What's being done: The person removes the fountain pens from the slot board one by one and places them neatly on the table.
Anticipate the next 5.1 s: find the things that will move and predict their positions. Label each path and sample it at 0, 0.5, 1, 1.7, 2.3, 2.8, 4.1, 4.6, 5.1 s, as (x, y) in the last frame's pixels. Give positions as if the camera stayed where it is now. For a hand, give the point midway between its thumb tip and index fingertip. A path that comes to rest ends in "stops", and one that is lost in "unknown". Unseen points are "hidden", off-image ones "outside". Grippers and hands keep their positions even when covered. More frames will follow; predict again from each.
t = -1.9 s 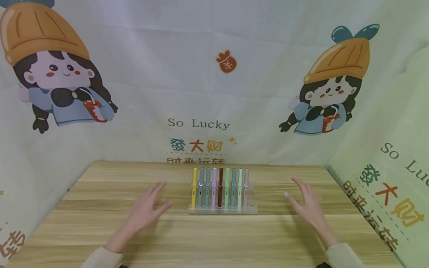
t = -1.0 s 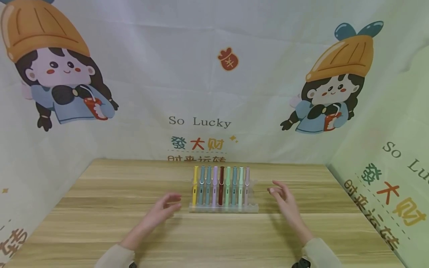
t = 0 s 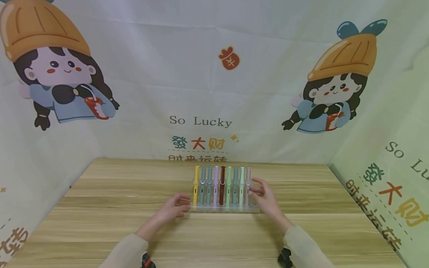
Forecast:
dusty pink fountain pen: (247, 186) (248, 186) (248, 187) (253, 183) (263, 189) (266, 198) (268, 208) (269, 212) (269, 212)
right hand: (244, 182) (242, 181) (242, 181) (247, 175) (255, 181) (258, 188) (258, 198) (254, 187) (241, 180)

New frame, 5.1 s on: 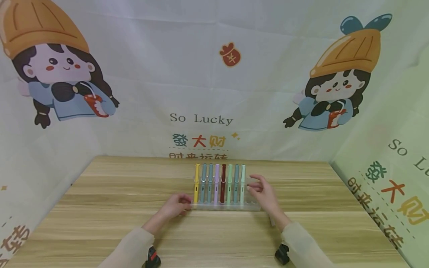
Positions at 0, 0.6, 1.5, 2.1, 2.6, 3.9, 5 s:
pale mint fountain pen: (243, 185) (243, 185) (245, 180) (254, 180) (266, 186) (277, 206) (276, 206)
right hand: (242, 178) (237, 177) (239, 172) (247, 172) (258, 176) (266, 195) (265, 190)

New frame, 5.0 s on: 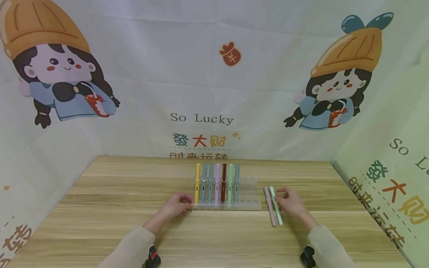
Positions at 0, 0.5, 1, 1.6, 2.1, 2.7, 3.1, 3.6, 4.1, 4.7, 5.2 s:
gray-blue fountain pen: (237, 184) (237, 184) (237, 184) (237, 184) (237, 184) (241, 180) (244, 180) (257, 183) (270, 186) (282, 194) (284, 203)
right hand: (266, 190) (252, 180) (237, 178) (232, 177) (231, 177) (235, 171) (238, 172) (249, 175) (261, 178) (272, 185) (272, 194)

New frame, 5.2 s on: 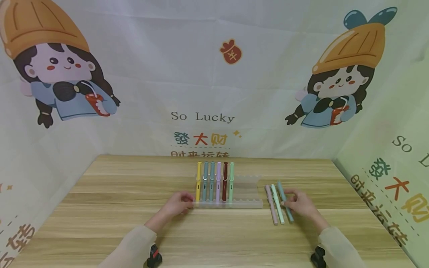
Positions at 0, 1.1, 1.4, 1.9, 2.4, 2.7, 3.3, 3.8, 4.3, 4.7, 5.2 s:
light green fountain pen: (231, 182) (231, 182) (231, 182) (231, 182) (231, 182) (231, 182) (231, 182) (232, 182) (236, 177) (242, 179) (254, 181)
right hand: (274, 192) (273, 194) (271, 187) (253, 185) (236, 185) (230, 181) (226, 177) (227, 176) (230, 170) (236, 171) (247, 174)

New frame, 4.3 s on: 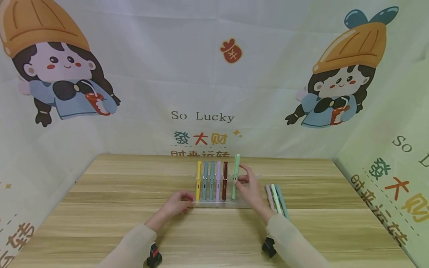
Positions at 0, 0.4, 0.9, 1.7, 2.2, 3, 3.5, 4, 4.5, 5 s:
light green fountain pen: (236, 176) (242, 179) (254, 181) (281, 188) (289, 198) (290, 205) stops
right hand: (230, 170) (236, 171) (247, 173) (272, 180) (278, 189) (278, 196) (278, 195) (275, 188) (259, 187) (246, 184)

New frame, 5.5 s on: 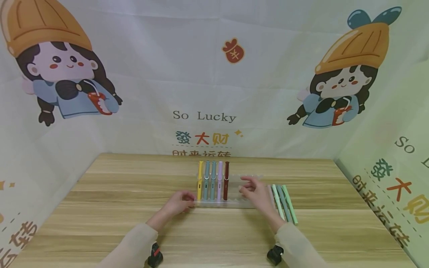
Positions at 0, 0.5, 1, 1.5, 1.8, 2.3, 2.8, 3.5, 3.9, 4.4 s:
dark red fountain pen: (226, 181) (226, 181) (226, 181) (226, 181) (227, 181) (230, 177) (234, 179) (247, 184) (256, 188) (268, 190)
right hand: (234, 180) (226, 177) (222, 175) (221, 175) (222, 175) (225, 170) (229, 171) (240, 176) (248, 179) (258, 182)

